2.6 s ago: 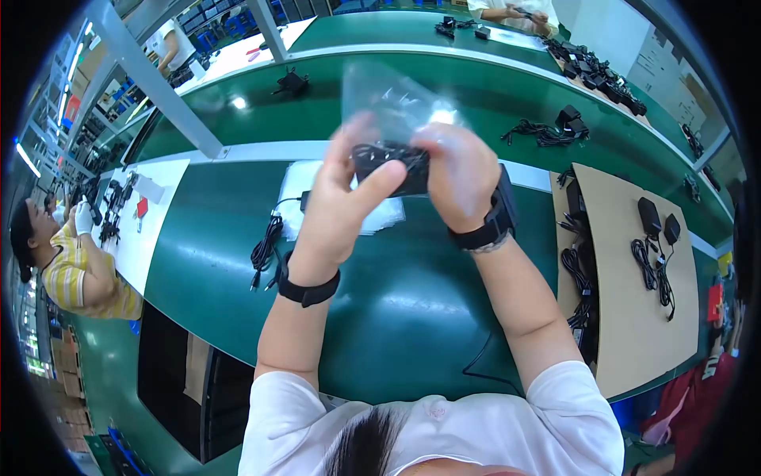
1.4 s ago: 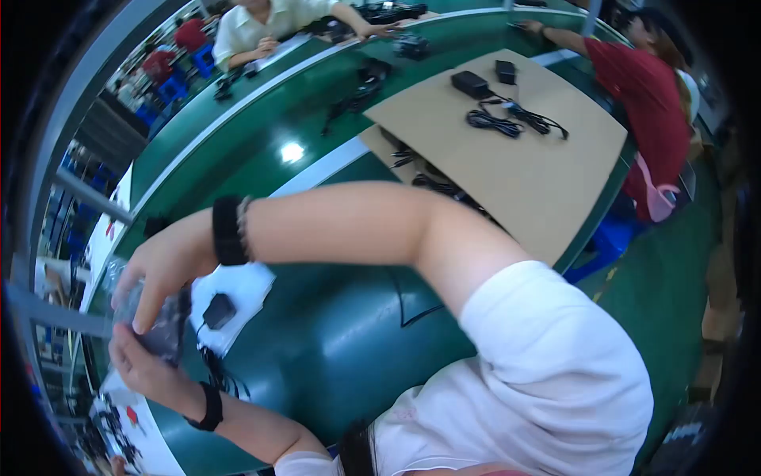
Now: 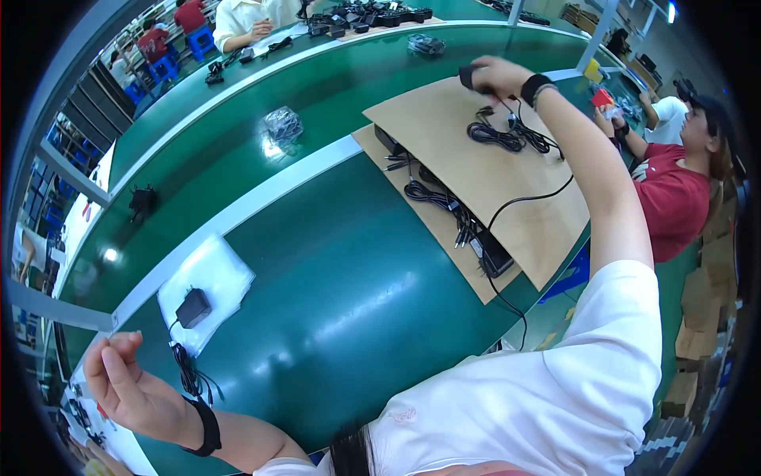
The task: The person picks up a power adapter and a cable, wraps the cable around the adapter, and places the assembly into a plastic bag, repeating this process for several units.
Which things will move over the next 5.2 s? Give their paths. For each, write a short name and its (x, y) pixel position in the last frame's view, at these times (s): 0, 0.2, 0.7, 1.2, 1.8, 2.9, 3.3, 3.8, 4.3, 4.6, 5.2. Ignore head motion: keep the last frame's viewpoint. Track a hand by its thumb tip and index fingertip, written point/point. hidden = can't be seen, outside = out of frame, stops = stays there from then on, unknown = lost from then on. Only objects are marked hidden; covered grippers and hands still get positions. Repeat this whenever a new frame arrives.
black power adapter with cable: (473, 77) (538, 26) (109, 329) (86, 346) (146, 281) (121, 342) (113, 345) (145, 286) (153, 277) (142, 265) (196, 122)
left hand: (104, 354)/(102, 333) (107, 355)/(104, 331) (108, 329)/(110, 277) (74, 345)/(67, 313) (163, 250)/(155, 237) (177, 268)/(145, 260) (147, 289)/(106, 294) (164, 267)/(136, 249) (179, 259)/(142, 253) (148, 299)/(110, 232) (221, 266)/(211, 274)
right hand: (474, 81)/(470, 67) outside (170, 315)/(129, 297) (187, 278)/(166, 249) (193, 241)/(166, 212) (211, 260)/(159, 215) (193, 225)/(185, 235) (188, 201)/(177, 215) (183, 263)/(163, 241) (182, 268)/(171, 209) (300, 54)/(276, 54)

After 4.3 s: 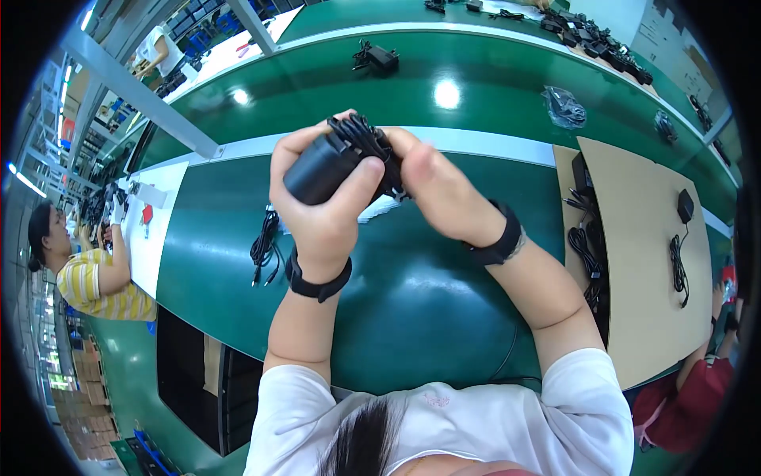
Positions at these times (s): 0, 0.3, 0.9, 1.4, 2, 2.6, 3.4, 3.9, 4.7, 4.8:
black power adapter with cable: (339, 164) (362, 144) (589, 58) (592, 67) (429, 93) (403, 126) (374, 164) (361, 182) (371, 121) (372, 119)
clear plastic bag: hidden hidden hidden hidden (348, 177) (342, 172) (353, 183) (346, 169) (348, 95) (346, 93)
left hand: (373, 163)/(327, 125) (328, 192)/(310, 79) (372, 181)/(356, 181) (351, 159)/(344, 168) (349, 175)/(326, 168) (399, 186)/(366, 163) (346, 152)/(347, 163) (342, 151)/(341, 159) (445, 157)/(436, 157) (447, 158)/(437, 161)
right hand: (379, 173)/(360, 130) (380, 180)/(400, 107) (633, 91)/(595, 58) (625, 90)/(606, 58) (447, 88)/(428, 107) (418, 121)/(405, 130) (381, 176)/(393, 140) (382, 203)/(384, 173) (390, 140)/(399, 80) (391, 140)/(396, 85)

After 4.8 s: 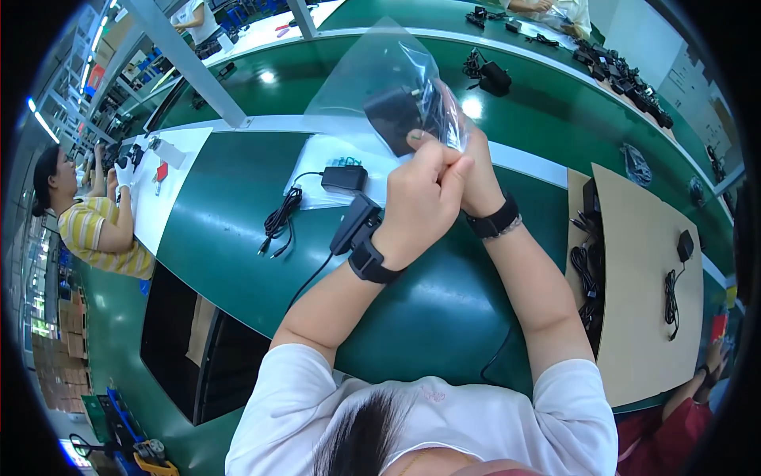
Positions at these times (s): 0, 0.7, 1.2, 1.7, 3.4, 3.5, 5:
black power adapter with cable: (402, 117) (387, 128) (386, 145) (383, 153) (355, 149) (352, 151) (410, 179)
clear plastic bag: (383, 89) (405, 137) (402, 149) (398, 163) (373, 151) (372, 151) (410, 151)
left hand: (465, 163)/(456, 164) (392, 135)/(410, 128) (399, 148)/(397, 124) (409, 161)/(407, 146) (361, 134)/(375, 128) (360, 135)/(374, 130) (390, 144)/(398, 166)
right hand: (417, 138)/(429, 90) (404, 146)/(423, 110) (406, 158)/(415, 132) (410, 178)/(414, 147) (426, 135)/(416, 133) (434, 129)/(424, 129) (434, 125)/(418, 142)

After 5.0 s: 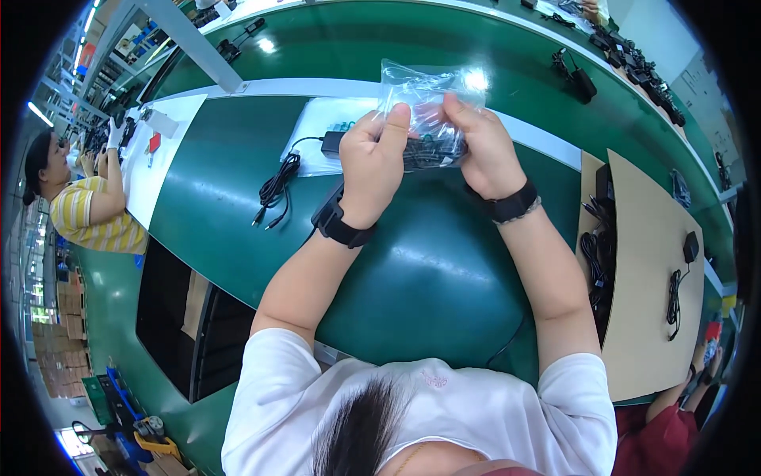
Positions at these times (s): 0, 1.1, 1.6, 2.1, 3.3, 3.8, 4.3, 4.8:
black power adapter with cable: (428, 148) (416, 142) (440, 69) (546, 87) stops
clear plastic bag: (428, 117) (420, 122) (440, 67) (546, 87) stops
left hand: (403, 108)/(410, 133) (386, 99)/(401, 108) (306, 70)/(298, 55) (116, 182)/(144, 131) (353, 419)/(378, 441) (196, 363)/(216, 391) (147, 398)/(150, 420) (228, 433)/(260, 442)
right hand: (451, 92)/(433, 108) (434, 122)/(419, 134) (450, 61)/(442, 55) (401, 104)/(394, 76) (472, 90)/(468, 77) unknown

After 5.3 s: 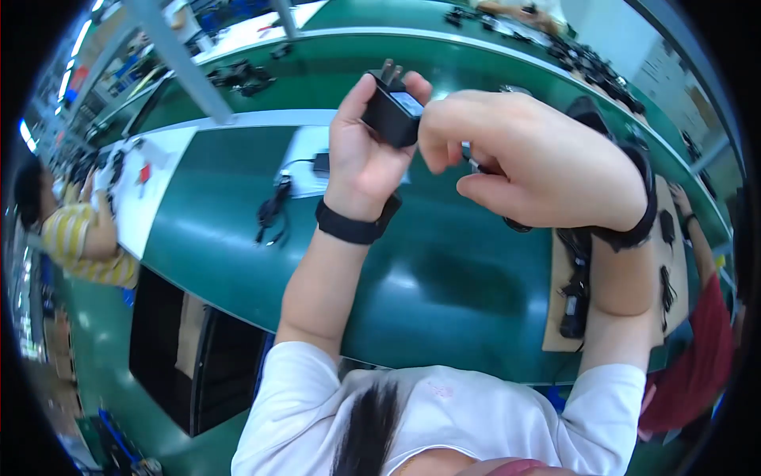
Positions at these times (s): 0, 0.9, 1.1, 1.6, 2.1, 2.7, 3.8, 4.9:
black power adapter with cable: (392, 113) (391, 121) (391, 124) (388, 127) (386, 129) (367, 133) (396, 146) (530, 72)
black adapter with loose two-plug cable: (322, 163) (322, 163) (322, 163) (322, 163) (322, 163) (322, 163) (322, 163) (304, 129)
left hand: (359, 73)/(393, 78) (410, 110)/(390, 94) (414, 113)/(393, 99) (412, 120)/(386, 105) (420, 131)/(382, 106) (396, 134)/(358, 104) (426, 149)/(381, 123) (309, 141)/(296, 122)
right hand: (471, 171)/(449, 153) (434, 128)/(417, 106) (424, 133)/(427, 89) (416, 136)/(419, 90) (428, 158)/(413, 96) (427, 124)/(409, 117) (417, 141)/(403, 134) (531, 108)/(522, 83)

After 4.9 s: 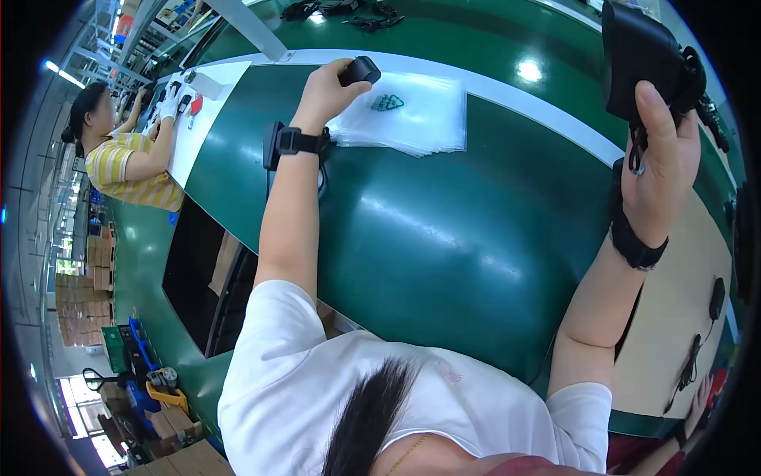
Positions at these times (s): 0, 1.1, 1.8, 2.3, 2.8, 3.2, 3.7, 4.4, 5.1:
black power adapter with cable: (642, 65) (601, 49) (564, 74) (533, 81) (493, 61) (447, 90) hidden hidden (496, 117)
clear plastic bag: hidden (419, 118) (387, 87) (433, 80) (445, 108) (443, 67) (438, 95) (477, 57) (448, 75)
black adapter with loose two-plug cable: (360, 73) hidden hidden (356, 105) stops
left hand: (365, 86)/(352, 64) (418, 105)/(413, 111) (380, 70)/(384, 75) (439, 93)/(398, 102) (450, 102)/(419, 112) (418, 64)/(422, 74) (500, 117)/(483, 108) (517, 113)/(508, 108) (475, 126)/(466, 118)
right hand: (635, 111)/(634, 76) (582, 79)/(602, 37) (564, 88)/(565, 66) (548, 86)/(527, 72) (484, 92)/(500, 62) (459, 120)/(460, 67) (500, 118)/(499, 104) (516, 115)/(523, 98) (480, 100)/(481, 94)

